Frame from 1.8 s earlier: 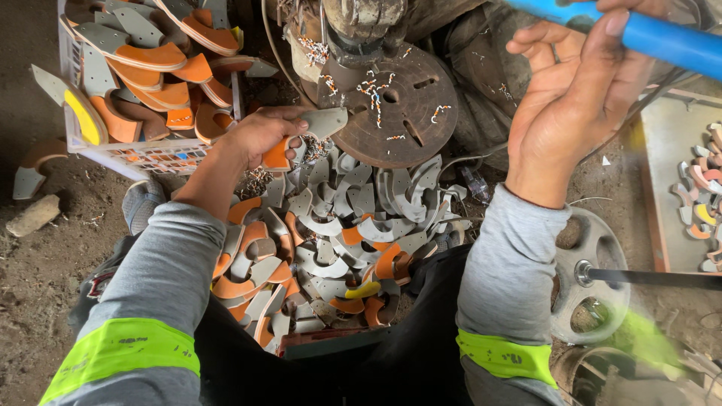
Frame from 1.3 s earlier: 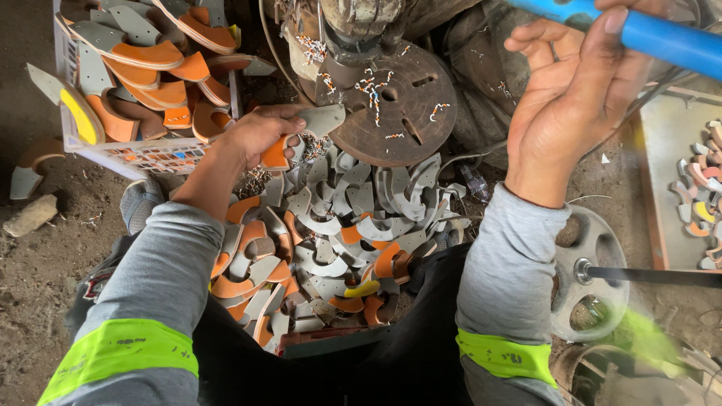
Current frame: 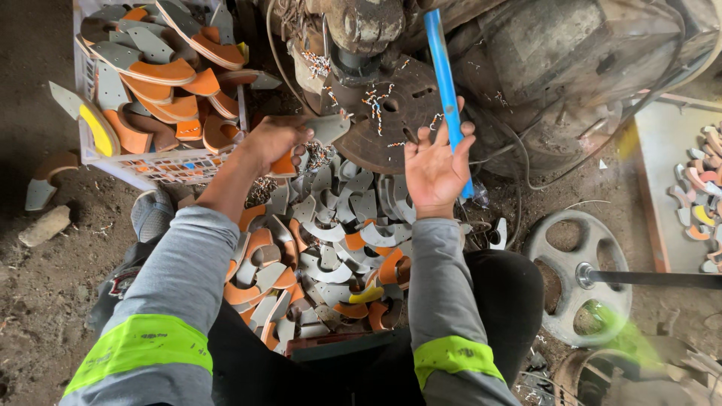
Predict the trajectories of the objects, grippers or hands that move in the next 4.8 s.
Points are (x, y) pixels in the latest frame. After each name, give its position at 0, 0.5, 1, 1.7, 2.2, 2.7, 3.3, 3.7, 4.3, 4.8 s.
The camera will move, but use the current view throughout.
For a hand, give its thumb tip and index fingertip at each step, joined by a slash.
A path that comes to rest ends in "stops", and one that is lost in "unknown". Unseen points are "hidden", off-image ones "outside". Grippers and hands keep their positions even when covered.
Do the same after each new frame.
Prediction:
blue drill press lever handle: (449, 101) (660, 16) (637, 16) (620, 29) (586, 52) (554, 93) (450, 105) (499, 80) (616, 18) (588, 58)
gray and orange knife-shaped piece: (306, 136) (314, 136) (323, 133) (324, 133) (323, 133) (323, 133) (325, 135) (321, 130) (321, 122) (319, 122)
left hand: (313, 136)/(313, 132) (314, 131)/(316, 133) (327, 129)/(327, 140) (328, 126)/(327, 139) (329, 127)/(329, 139) (328, 127)/(327, 140) (330, 125)/(328, 139) (326, 125)/(326, 135) (321, 115)/(321, 129) (323, 114)/(324, 129)
right hand: (474, 139)/(464, 131) (616, 19)/(608, 15) (613, 22)/outside (608, 36)/(613, 0) (593, 46)/(574, 44) (563, 85)/(544, 84) (473, 125)/(467, 117) outside (583, 21)/(585, 1) (564, 47)/(556, 33)

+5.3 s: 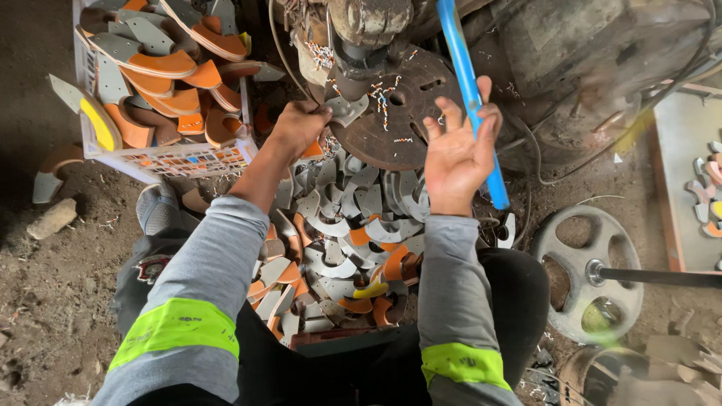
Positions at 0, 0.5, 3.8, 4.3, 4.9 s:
blue drill press lever handle: (472, 101) (646, 24) hidden hidden hidden
gray and orange knife-shaped piece: (327, 118) (327, 117) (191, 43) stops
left hand: (329, 109)/(333, 121) (330, 113)/(331, 124) (318, 291)/(316, 285) (320, 293)/(315, 285) (342, 267)/(342, 257)
right hand: (497, 119)/(481, 116) (593, 31)/(590, 20) unknown

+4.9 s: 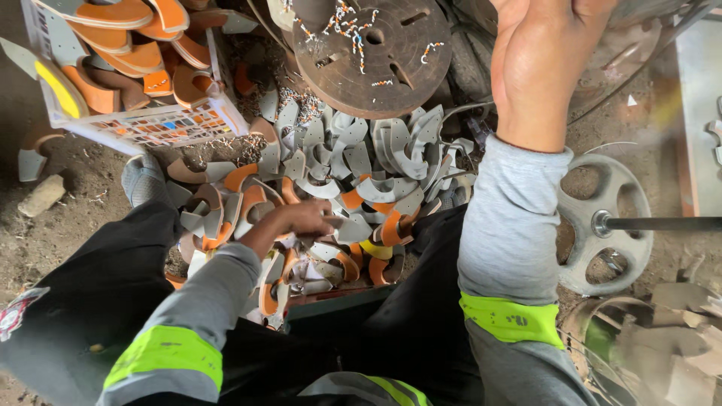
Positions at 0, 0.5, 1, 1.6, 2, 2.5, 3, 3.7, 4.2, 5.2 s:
blue drill press lever handle: hidden outside outside outside outside outside outside (479, 28) (436, 27) outside
gray and brown knife-shaped piece: (327, 229) (306, 155) (297, 112) (277, 95) (273, 94) (275, 95) (276, 92) (277, 90) (278, 87) (309, 131)
left hand: (329, 233)/(330, 222) (309, 163)/(312, 159) (297, 99)/(301, 115) (286, 85)/(291, 89) (284, 84)/(290, 85) (286, 86)/(289, 84) (286, 85)/(290, 83) (289, 86)/(288, 83) (285, 86)/(287, 78) (329, 135)/(317, 131)
right hand: outside outside outside outside outside outside outside (505, 24)/(487, 31) (468, 50)/(451, 43) outside

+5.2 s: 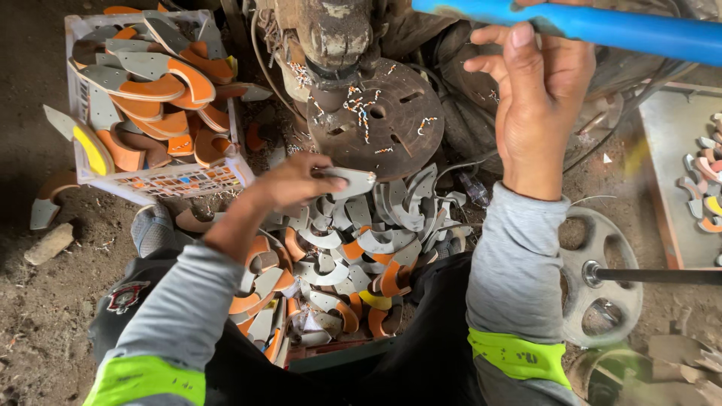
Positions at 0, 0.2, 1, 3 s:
blue drill press lever handle: (575, 24) hidden hidden outside
gray and brown knife-shaped piece: (326, 183) (357, 200) (340, 212) (316, 145)
left hand: (344, 187)/(333, 182) (356, 209)/(359, 189) (358, 211)/(359, 216) (328, 142)/(325, 150)
right hand: (517, 32)/(533, 8) (483, 72)/(487, 45) (400, 202)/(394, 172) outside

